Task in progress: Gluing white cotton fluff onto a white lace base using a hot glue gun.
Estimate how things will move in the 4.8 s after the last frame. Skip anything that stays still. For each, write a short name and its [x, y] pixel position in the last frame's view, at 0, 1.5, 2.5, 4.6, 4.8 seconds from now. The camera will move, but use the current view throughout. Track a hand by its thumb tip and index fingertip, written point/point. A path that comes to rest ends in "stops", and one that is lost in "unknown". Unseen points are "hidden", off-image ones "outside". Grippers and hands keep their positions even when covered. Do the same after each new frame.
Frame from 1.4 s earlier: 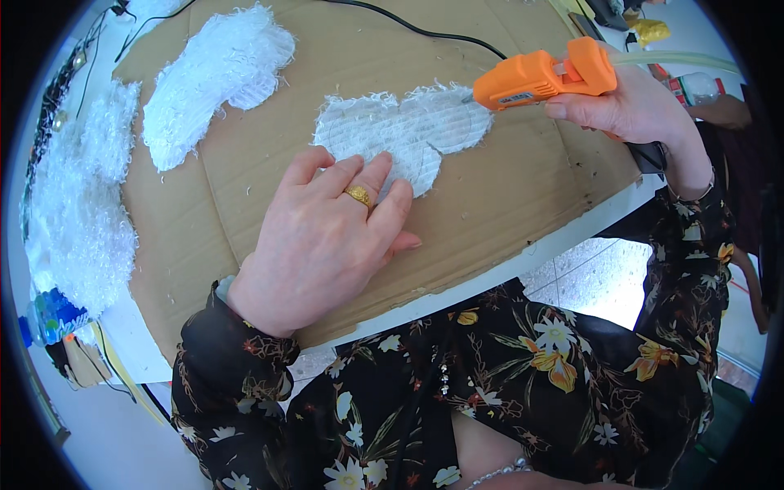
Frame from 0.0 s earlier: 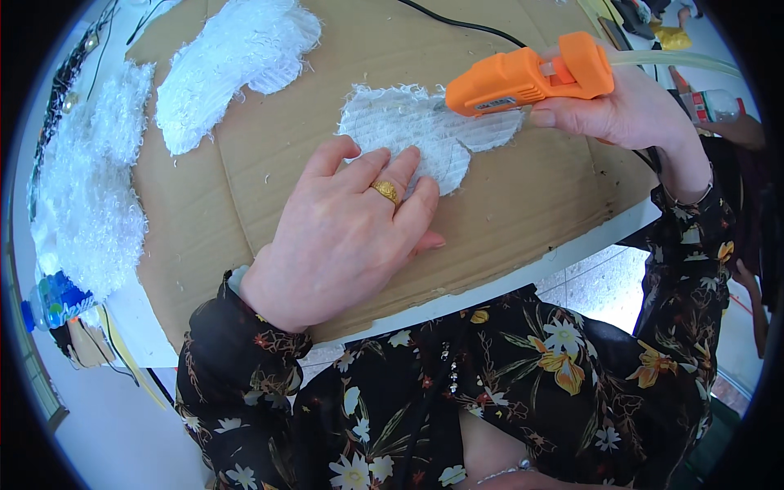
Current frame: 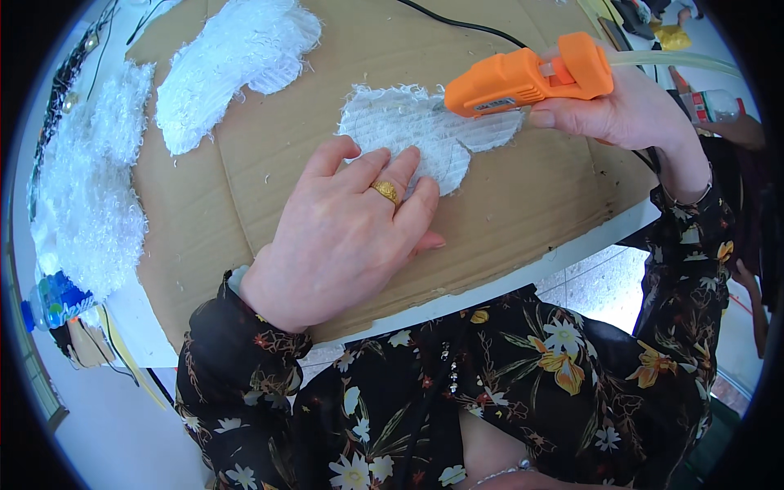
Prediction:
orange hot glue gun: [529, 77] [554, 83] [535, 74] [557, 70] [565, 76]
right hand: [542, 123]/[537, 82] [560, 120]/[569, 100] [539, 107]/[538, 89] [565, 120]/[562, 101] [563, 117]/[558, 94]

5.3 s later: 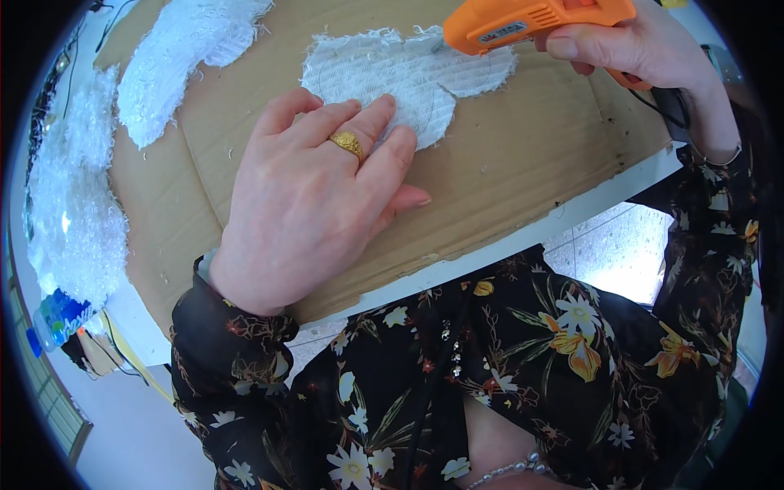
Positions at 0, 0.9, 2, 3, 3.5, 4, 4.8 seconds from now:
orange hot glue gun: [539, 15] [600, 3] outside [467, 4] [471, 7] outside [524, 10]
white wing-shaped lace base: [404, 78] [404, 78] [364, 79] [382, 106] [391, 100] [401, 79] [421, 83]
left hand: [398, 193]/[394, 131] [394, 181]/[390, 126] [302, 26]/[304, 10] [346, 101]/[360, 75] [360, 91]/[361, 52] [361, 78]/[364, 52] [423, 121]/[414, 43]
right hand: [549, 54]/[530, 26] [586, 14]/[569, 3] outside/[400, 10] outside/[407, 16] outside/[413, 15] outside outside/[474, 7]

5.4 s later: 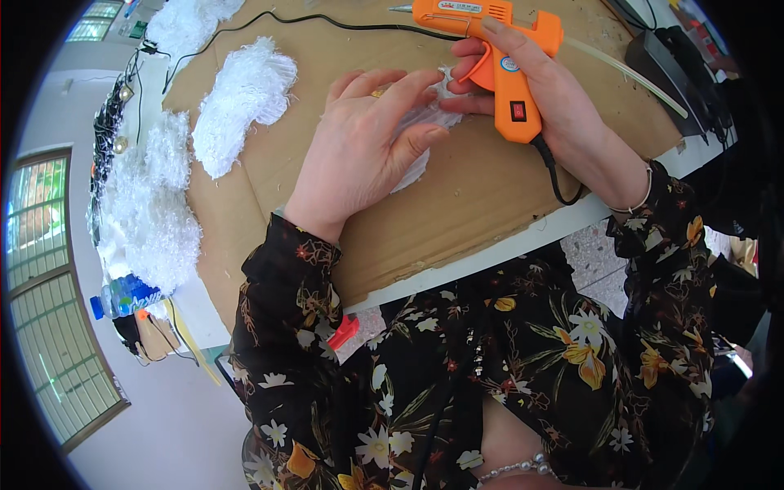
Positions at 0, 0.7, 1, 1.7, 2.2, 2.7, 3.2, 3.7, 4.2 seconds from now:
orange hot glue gun: [500, 39] [501, 39] [498, 39] [593, 40] [507, 119] [485, 113] [495, 107] [514, 98] [534, 92]
white wing-shaped lace base: [426, 118] [403, 133] [414, 126] [416, 128] [411, 131] [414, 129] [419, 129] stops
left hand: [445, 130]/[433, 75] [376, 101]/[377, 62] [399, 120]/[404, 87] [392, 104]/[392, 87] [377, 95]/[378, 79] [385, 90]/[387, 76] [385, 91]/[390, 77] [390, 97]/[395, 82] [390, 96]/[394, 81]
right hand: [492, 21]/[460, 46] [491, 26]/[459, 52] [488, 25]/[458, 52] [597, 37]/[538, 40] [527, 156]/[517, 118] [497, 148]/[503, 117] [505, 137]/[509, 107] [522, 136]/[524, 106] [542, 137]/[542, 96]

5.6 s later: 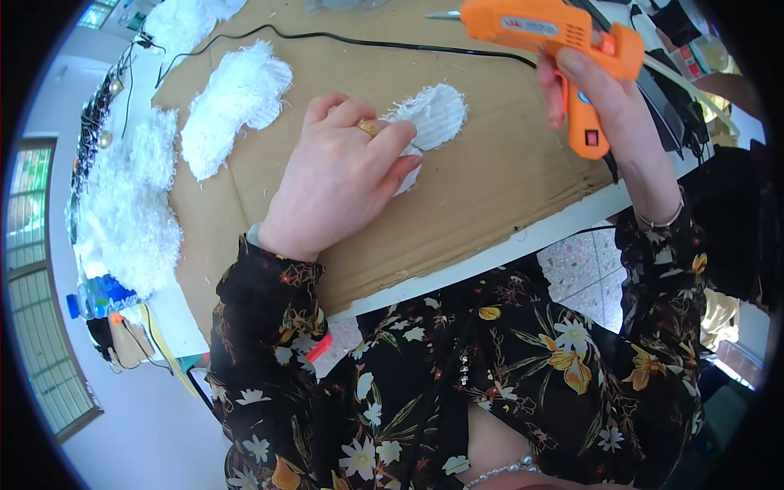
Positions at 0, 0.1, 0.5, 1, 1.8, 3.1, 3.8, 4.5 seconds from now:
orange hot glue gun: [564, 44] [568, 34] [537, 22] [544, 38] [483, 56] [424, 110] [421, 111] [417, 121]
white wing-shaped lace base: [414, 132] [409, 134] [413, 127] [381, 141] [381, 141] [398, 143] [400, 145] [403, 149]
left hand: [409, 155]/[405, 136] [403, 152]/[399, 132] [432, 159]/[431, 119] [326, 131]/[316, 111] [265, 173]/[258, 137] [333, 104]/[337, 101] stops
right hand: [557, 55]/[545, 80] [547, 9]/[525, 42] outside/[497, 31] [527, 5]/[500, 41] [498, 61]/[475, 76] [431, 149]/[427, 123] [426, 150]/[435, 129] [421, 160]/[439, 142]

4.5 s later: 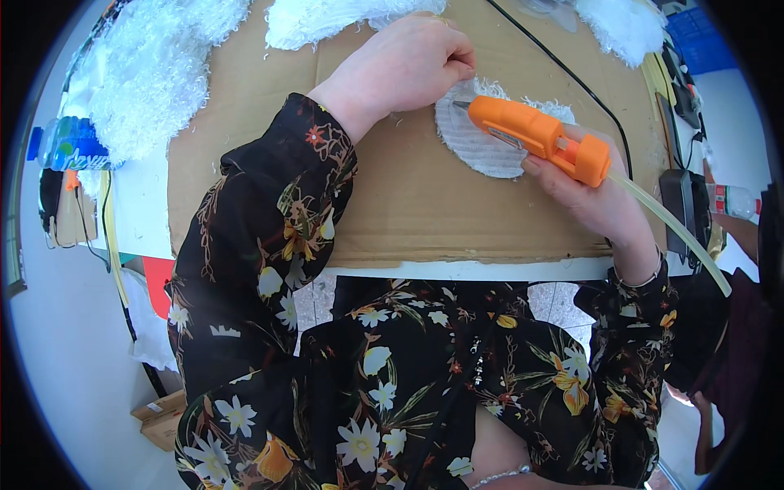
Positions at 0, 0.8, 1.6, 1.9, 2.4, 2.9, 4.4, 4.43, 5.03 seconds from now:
orange hot glue gun: [537, 132] [540, 141] [543, 147] [547, 155] [545, 146] [540, 134] [591, 90] [591, 90] [602, 95]
white wing-shaped lace base: [492, 143] [493, 147] [498, 113] [498, 118] [496, 112] [496, 143] [499, 108] [499, 108] [520, 117]
left hand: [465, 67]/[461, 62] [459, 65]/[456, 65] [459, 64]/[454, 62] [460, 65]/[455, 63] [456, 65]/[451, 62] [458, 64]/[455, 63] [417, 67]/[422, 58] [420, 67]/[424, 58] [410, 39]/[437, 24]
right hand: [526, 166]/[539, 158] [528, 173]/[540, 164] [533, 179]/[543, 166] [535, 190]/[543, 173] [535, 185]/[532, 156] [535, 172]/[532, 147] [601, 84]/[555, 93] [603, 84]/[557, 93] [607, 88]/[564, 96]

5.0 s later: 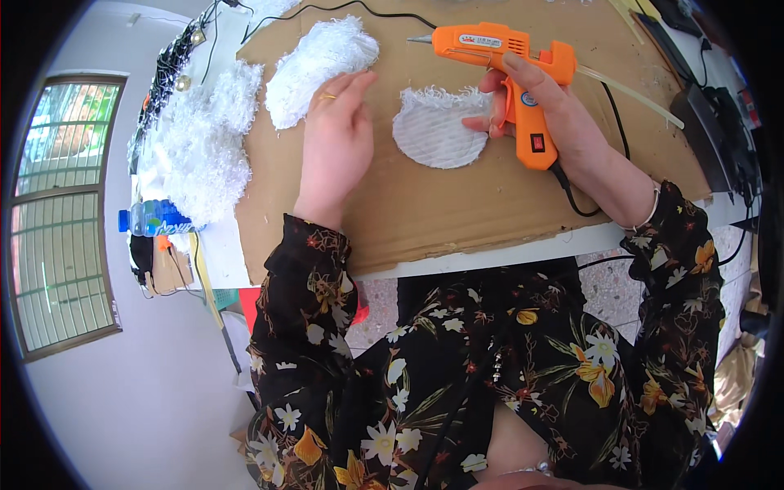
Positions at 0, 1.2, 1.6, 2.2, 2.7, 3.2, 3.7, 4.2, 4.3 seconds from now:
left hand: [364, 103]/[377, 83] [368, 152]/[398, 122] [360, 153]/[388, 118] [370, 169]/[392, 134] [387, 138]/[383, 135] [392, 147]/[403, 138] [373, 165]/[407, 139] [293, 108]/[294, 111] [234, 131]/[245, 150]

